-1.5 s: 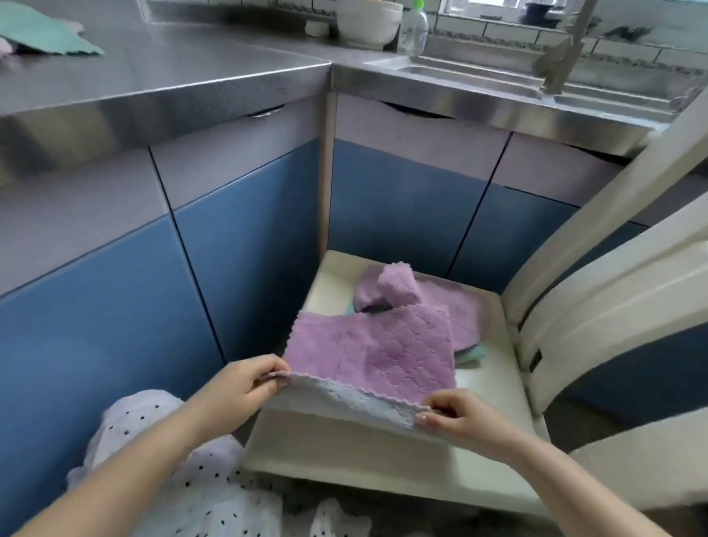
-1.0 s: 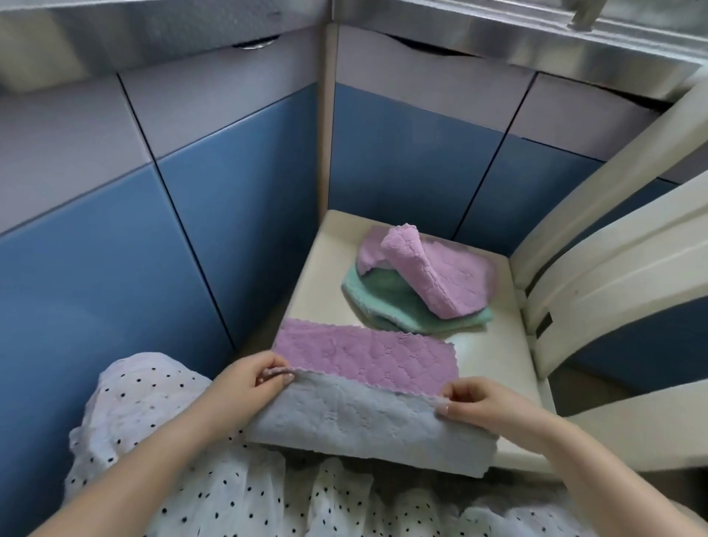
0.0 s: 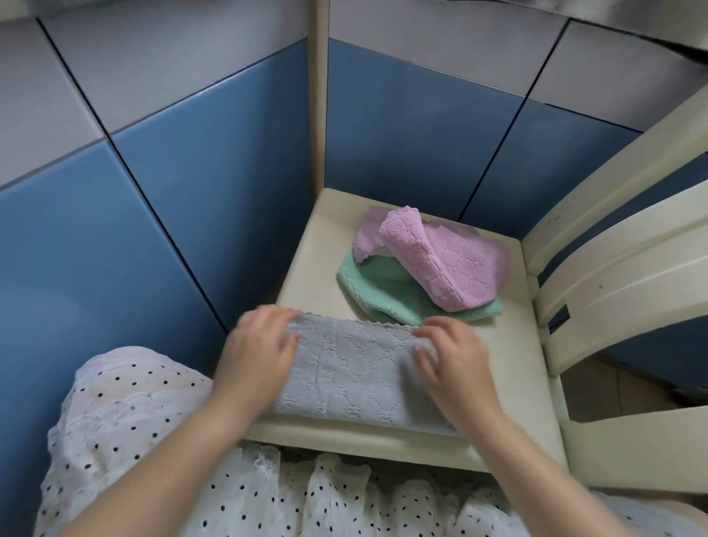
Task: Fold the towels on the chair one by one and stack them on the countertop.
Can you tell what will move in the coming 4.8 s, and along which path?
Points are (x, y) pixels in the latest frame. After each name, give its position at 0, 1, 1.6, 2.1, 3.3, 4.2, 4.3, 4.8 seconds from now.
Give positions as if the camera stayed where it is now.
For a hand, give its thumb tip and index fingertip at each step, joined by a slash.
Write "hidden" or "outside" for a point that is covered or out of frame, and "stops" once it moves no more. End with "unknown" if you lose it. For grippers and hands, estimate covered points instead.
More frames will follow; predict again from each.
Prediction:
grey and pink towel: (356, 372) (346, 375) (332, 405) (328, 366) (320, 348) (269, 350) (246, 328) hidden
left hand: (293, 325)/(296, 311) (335, 456)/(340, 412) (284, 445)/(318, 393) (302, 408)/(312, 388) (312, 343)/(303, 304) (230, 342)/(234, 308) (211, 318)/(208, 283) unknown
right hand: (417, 342)/(416, 332) (381, 372)/(363, 358) (414, 467)/(366, 405) (385, 395)/(375, 399) (326, 355)/(330, 316) (311, 346)/(303, 324) (294, 324)/(286, 298) outside

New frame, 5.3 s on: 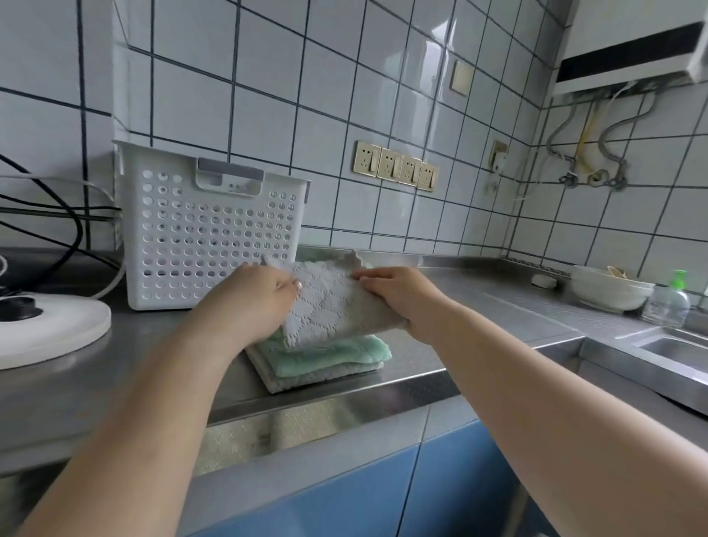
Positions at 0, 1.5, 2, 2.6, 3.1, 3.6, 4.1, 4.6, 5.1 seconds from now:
grey and pink towel: (332, 301) (359, 344) hidden hidden hidden hidden hidden hidden hidden
left hand: (297, 280)/(297, 300) (507, 409)/(512, 389) outside outside outside outside (686, 466)/(675, 459) outside outside
right hand: (359, 281)/(347, 276) (534, 423)/(521, 415) outside outside outside outside outside outside outside

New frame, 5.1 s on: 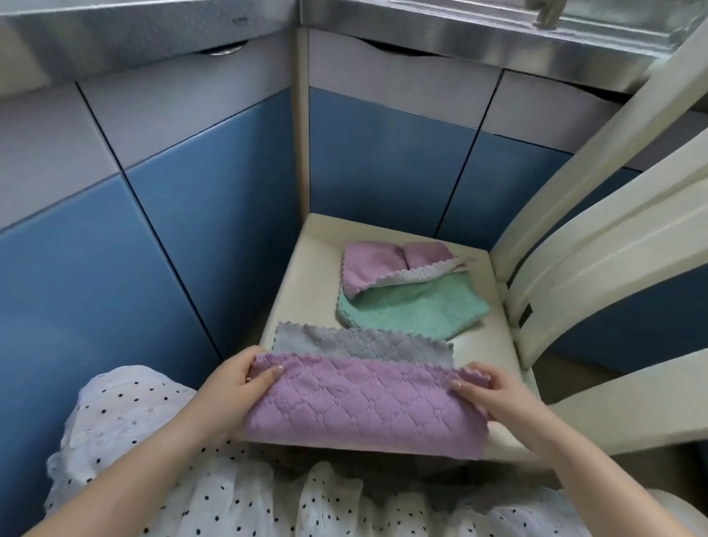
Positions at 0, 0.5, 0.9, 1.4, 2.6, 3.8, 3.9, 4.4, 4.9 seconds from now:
pink towel with grey underside: (365, 393) (366, 378) (367, 376) (364, 368) (330, 395) (316, 345) stops
left hand: (285, 361)/(287, 364) (294, 323)/(288, 333) (304, 334)/(299, 315) (356, 363)/(348, 326) (297, 422)/(319, 400) (284, 362)/(278, 320) (284, 358)/(274, 318) (295, 347)/(294, 330) (293, 342)/(272, 308)
right hand: (445, 383)/(444, 383) (440, 349)/(443, 354) (432, 349)/(432, 332) (372, 378)/(381, 363) (402, 447)/(361, 404) (346, 315)/(352, 328) (346, 312)/(352, 327) (309, 339)/(306, 319) (319, 337)/(332, 303)

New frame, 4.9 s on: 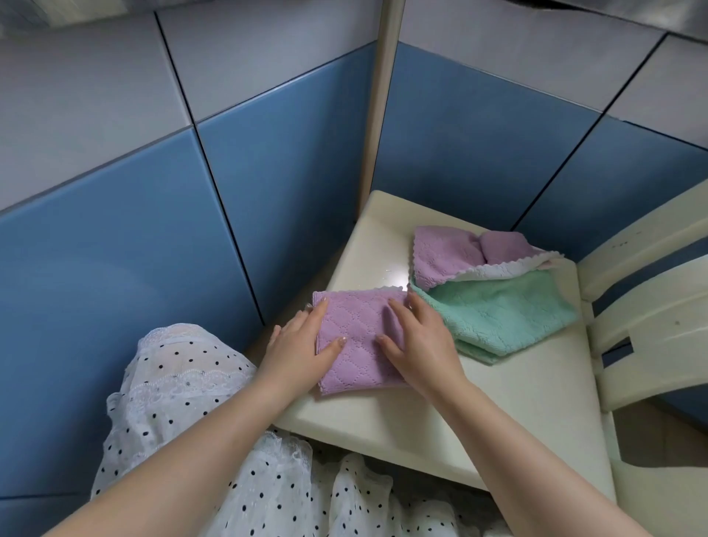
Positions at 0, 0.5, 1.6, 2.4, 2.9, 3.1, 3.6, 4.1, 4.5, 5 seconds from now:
pink towel with grey underside: (361, 340) (345, 324) outside outside outside outside hidden hidden hidden hidden
grey and pink towel: (473, 255) (473, 255) (473, 255) (473, 255) (473, 255) (473, 255) (473, 255) (485, 241) (508, 196) (572, 116)
left hand: (345, 334)/(326, 293) (308, 317)/(314, 283) unknown
right hand: (373, 333)/(391, 297) (380, 333)/(379, 319) outside outside outside outside (524, 279)/(511, 263) (519, 275)/(511, 267) (606, 204)/(597, 201) outside

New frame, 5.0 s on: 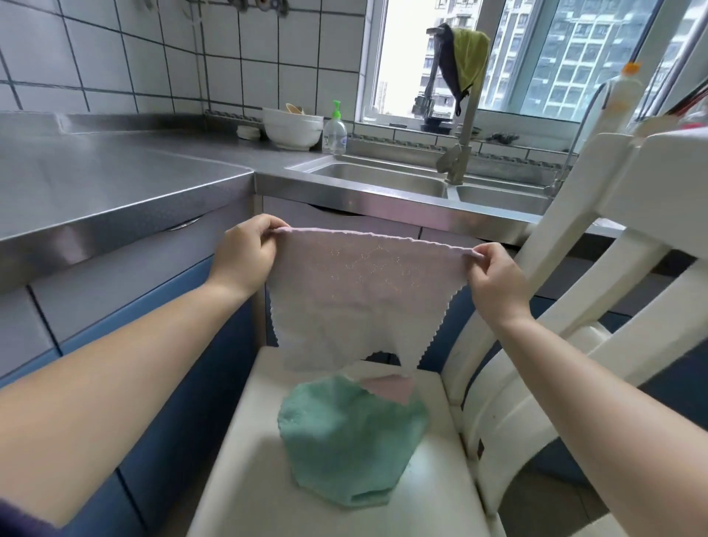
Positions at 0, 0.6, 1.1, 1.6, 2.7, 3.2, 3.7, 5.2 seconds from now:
grey and pink towel: (365, 293) (353, 521) outside outside (358, 523) (357, 502) (350, 493) outside
left hand: (274, 229)/(287, 228) (240, 509)/(242, 522) outside (281, 500)/(276, 504) (345, 515)/(343, 463) (344, 474)/(344, 451) (285, 480)/(289, 487) outside
right hand: (468, 250)/(466, 254) (486, 506)/(474, 503) outside outside (378, 533)/(390, 475) (365, 451)/(373, 432) (357, 446)/(368, 436) outside

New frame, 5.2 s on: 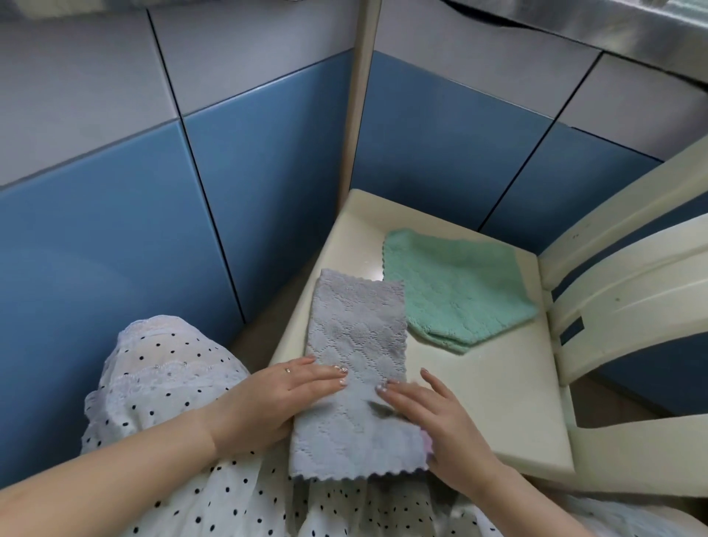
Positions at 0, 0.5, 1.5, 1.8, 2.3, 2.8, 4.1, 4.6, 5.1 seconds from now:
grey and pink towel: (356, 374) (364, 314) (360, 311) (358, 317) (310, 247) hidden outside hidden hidden
left hand: (317, 408)/(348, 380) (338, 297)/(310, 250) (353, 312)/(349, 277) (336, 313)/(306, 286) (281, 227)/(280, 220) unknown
right hand: (393, 424)/(376, 384) (396, 303)/(393, 309) (360, 324)/(368, 288) (384, 334)/(395, 311) (334, 269)/(347, 266) outside outside outside (464, 209)/(456, 213)

